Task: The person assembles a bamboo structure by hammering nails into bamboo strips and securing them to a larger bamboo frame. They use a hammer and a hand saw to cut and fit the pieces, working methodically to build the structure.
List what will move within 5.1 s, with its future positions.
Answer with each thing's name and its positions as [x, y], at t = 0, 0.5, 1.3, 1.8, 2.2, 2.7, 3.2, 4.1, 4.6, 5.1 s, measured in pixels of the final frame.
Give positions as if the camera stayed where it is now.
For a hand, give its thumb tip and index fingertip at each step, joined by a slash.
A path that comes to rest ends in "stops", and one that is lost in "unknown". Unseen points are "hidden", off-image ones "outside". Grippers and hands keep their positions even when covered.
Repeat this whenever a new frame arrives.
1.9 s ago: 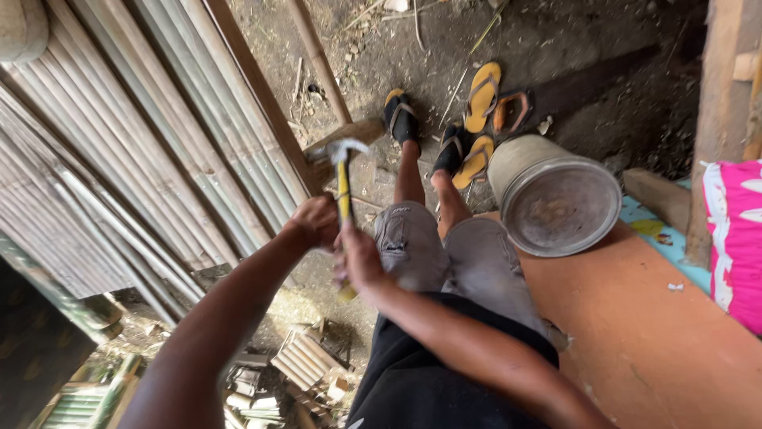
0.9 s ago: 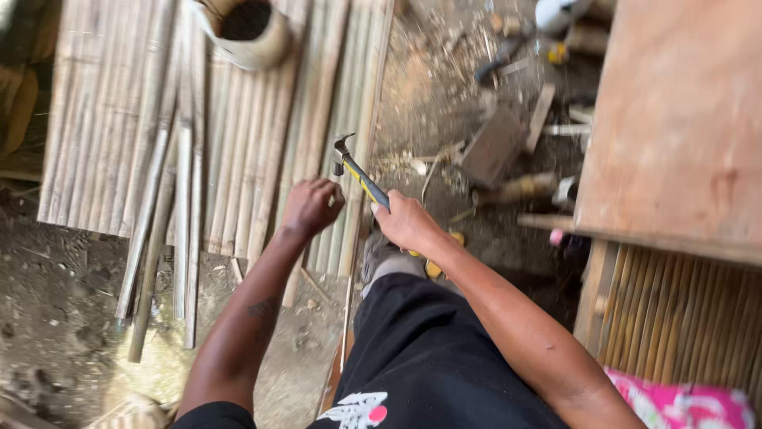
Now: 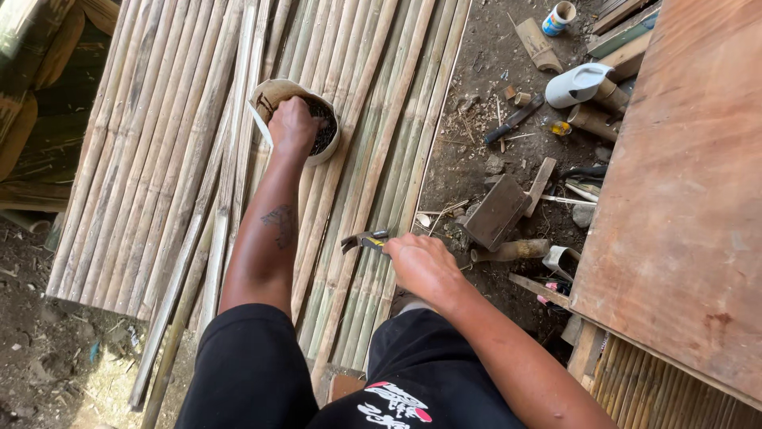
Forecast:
claw hammer with yellow and black handle: [379, 244] [410, 276] [422, 400] [417, 413] [413, 410] [432, 405] [463, 404] [389, 411] [434, 399] [416, 400]
left hand: [321, 125]/[305, 120] [355, 175]/[348, 181] [375, 344]/[375, 346] [370, 350]/[366, 353] [368, 347]/[375, 338] [367, 355]/[358, 370] [363, 358]/[355, 367] [367, 360]/[357, 373] [349, 402]/[349, 381] [352, 380]/[355, 366]
right hand: [403, 258]/[390, 252] [418, 299]/[418, 270] [416, 405]/[409, 415] [420, 413]/[412, 425] [409, 413]/[402, 426] [434, 413]/[424, 424] [455, 407]/[441, 413] [395, 411]/[384, 425] [435, 398]/[426, 411] [414, 414]/[415, 425]

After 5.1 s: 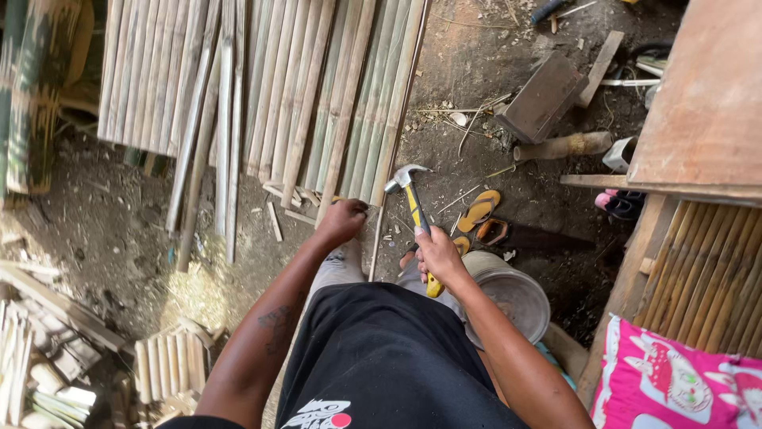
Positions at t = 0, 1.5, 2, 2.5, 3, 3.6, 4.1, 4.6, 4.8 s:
claw hammer with yellow and black handle: [418, 218] [402, 232] [403, 230] [349, 134] [340, 140] [340, 140] [340, 140] [340, 140] [345, 134]
bunch of pale grey bamboo strips: [223, 66] hidden hidden [201, 44] outside outside outside outside outside
left hand: [360, 216]/[364, 209] [398, 176]/[382, 169] [394, 178]/[381, 170] [220, 126]/[199, 102] [234, 179]/[236, 179] [213, 183]/[216, 173] [158, 122]/[150, 119] [220, 63]/[208, 22] [220, 79]/[209, 39]
right hand: [417, 232]/[419, 246] [405, 243]/[429, 224] [394, 240]/[419, 223] [327, 167]/[338, 142] [226, 190]/[239, 188] [179, 163]/[178, 184] [131, 108]/[142, 121] [282, 127]/[302, 124] [323, 159]/[342, 155]

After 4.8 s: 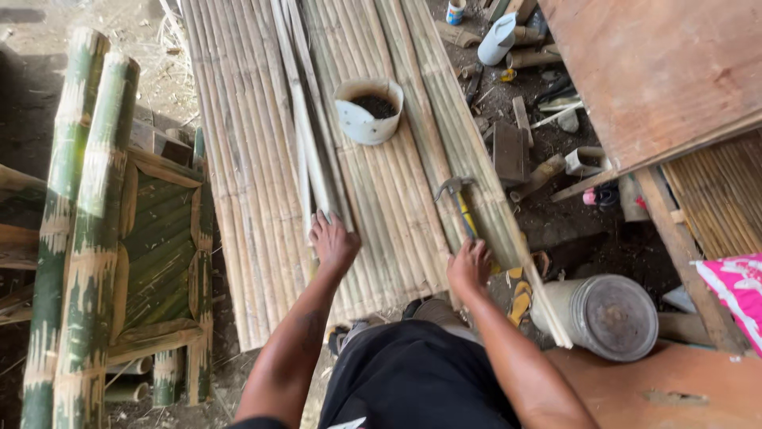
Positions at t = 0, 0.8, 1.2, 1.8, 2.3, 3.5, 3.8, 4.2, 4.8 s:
claw hammer with yellow and black handle: [468, 224] [472, 217] [483, 204] [458, 194] [457, 204] [457, 204] [473, 215] [511, 236] [402, 232]
long tan bamboo strip: [407, 129] [436, 127] [438, 105] [442, 73] [419, 120] [377, 236] [384, 210] [378, 220] [341, 256]
long tan bamboo strip: [429, 129] [429, 129] [443, 115] [430, 81] [425, 147] [379, 248] [378, 232] [371, 239] [351, 284]
bunch of pale grey bamboo strips: [304, 101] [309, 124] stops
left hand: [348, 234]/[329, 208] [447, 243]/[431, 244] [467, 239]/[444, 239] [424, 174]/[418, 183] [303, 302]/[305, 304] [356, 273]/[352, 260] [355, 251]/[357, 246] [332, 272]/[333, 267] [296, 294]/[278, 295]
right hand: [451, 256]/[464, 244] [477, 240]/[486, 236] [479, 226]/[488, 236] [443, 204]/[445, 198] [437, 139]/[418, 142] [444, 231]/[464, 216] [469, 242]/[479, 243] [518, 264]/[527, 261] [403, 251]/[414, 243]

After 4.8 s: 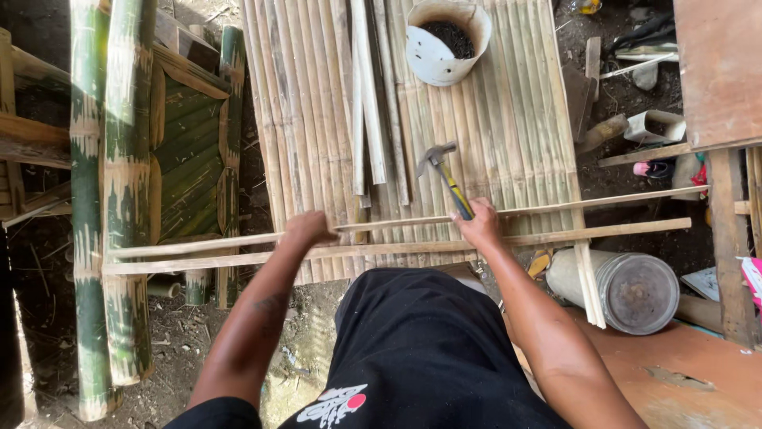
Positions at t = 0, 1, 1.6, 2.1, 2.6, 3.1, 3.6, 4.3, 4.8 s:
claw hammer with yellow and black handle: [457, 194] [456, 204] [569, 224] [666, 229] [659, 200] [672, 193] [652, 197] [660, 193] [657, 191]
long tan bamboo strip: [405, 223] [413, 231] [402, 229] [452, 221] [428, 233] [426, 225] [415, 224] [431, 221] [424, 217]
long tan bamboo strip: [405, 248] [406, 247] [406, 247] [467, 234] [442, 244] [433, 234] [418, 233] [427, 231] [415, 229]
left hand: [338, 241]/[319, 239] [362, 183]/[356, 173] [466, 247]/[468, 225] [503, 234]/[504, 208] [460, 241]/[464, 225] [466, 221]/[464, 216] [482, 220]/[476, 214] [470, 236]/[485, 218] [464, 232]/[475, 216]
right hand: [453, 213]/[466, 205] [450, 224]/[465, 219] [544, 231]/[546, 251] [640, 224]/[640, 226] [636, 198]/[648, 193] [647, 188]/[657, 188] [630, 192]/[644, 195] [636, 194]/[644, 188] [633, 194]/[638, 186]

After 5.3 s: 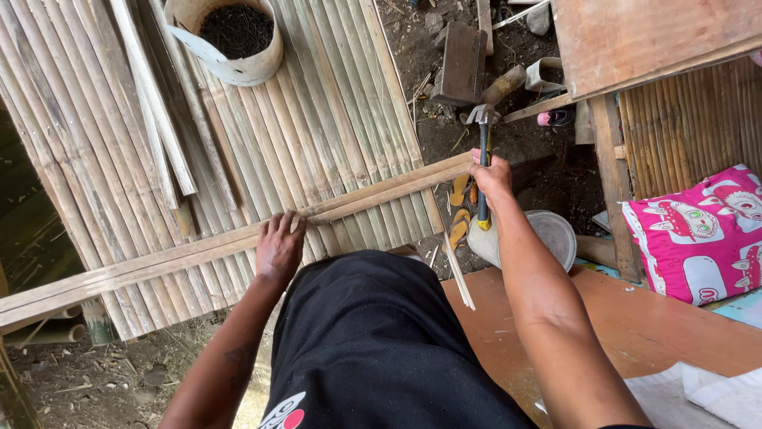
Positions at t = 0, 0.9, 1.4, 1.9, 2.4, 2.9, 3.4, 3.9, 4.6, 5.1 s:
claw hammer with yellow and black handle: [485, 161] [401, 191] [476, 161] [455, 177] [433, 189] [439, 188] [437, 191] [454, 212] [327, 277] [330, 275]
long tan bamboo strip: [232, 237] [239, 219] [239, 219] [227, 225] [230, 219] [239, 221] [235, 222] [215, 227] [307, 280] [295, 278]
long tan bamboo strip: [232, 248] [326, 217] stops
left hand: [295, 233]/[304, 213] [251, 35]/[244, 26] [343, 105]/[347, 102] [383, 163]/[384, 160] [385, 153]/[386, 147] [390, 158]/[390, 152] [388, 159]/[391, 153] [381, 155]/[381, 148] [430, 234]/[435, 228] [405, 231]/[428, 223]
right hand: [470, 165]/[474, 149] [392, 202]/[398, 192] [470, 182]/[481, 170] [457, 190]/[462, 175] [431, 204]/[438, 202] [444, 211]/[450, 221] [436, 208]/[439, 215] [440, 230]/[440, 240] [308, 264]/[305, 261] [307, 268]/[304, 272]

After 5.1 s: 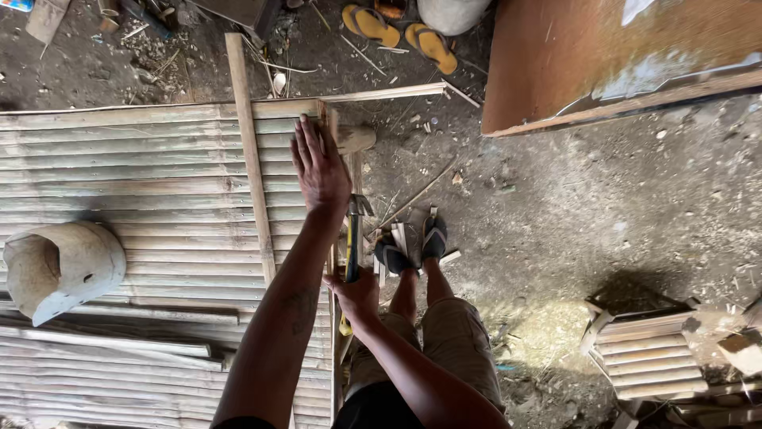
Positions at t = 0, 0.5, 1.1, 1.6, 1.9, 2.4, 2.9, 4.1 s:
claw hammer with yellow and black handle: [352, 253] [351, 248] [353, 249] [353, 244] [356, 242] [399, 199] [359, 197] [358, 189]
long tan bamboo strip: [335, 292] [334, 301] [333, 294] [333, 288] [333, 281] stops
left hand: [330, 148]/[319, 119] [320, 141]/[318, 118] [329, 115]/[320, 99] [327, 106]/[312, 113] [322, 103]/[309, 120] [327, 96]/[310, 118] [329, 100]/[308, 116] [333, 97]/[318, 108]
right hand: [327, 277]/[335, 279] [326, 266]/[332, 262] [325, 267]/[330, 268] [327, 265]/[331, 264] [344, 258]/[357, 251] [384, 210]/[367, 214] [360, 214]/[351, 227] [356, 201]/[347, 216]

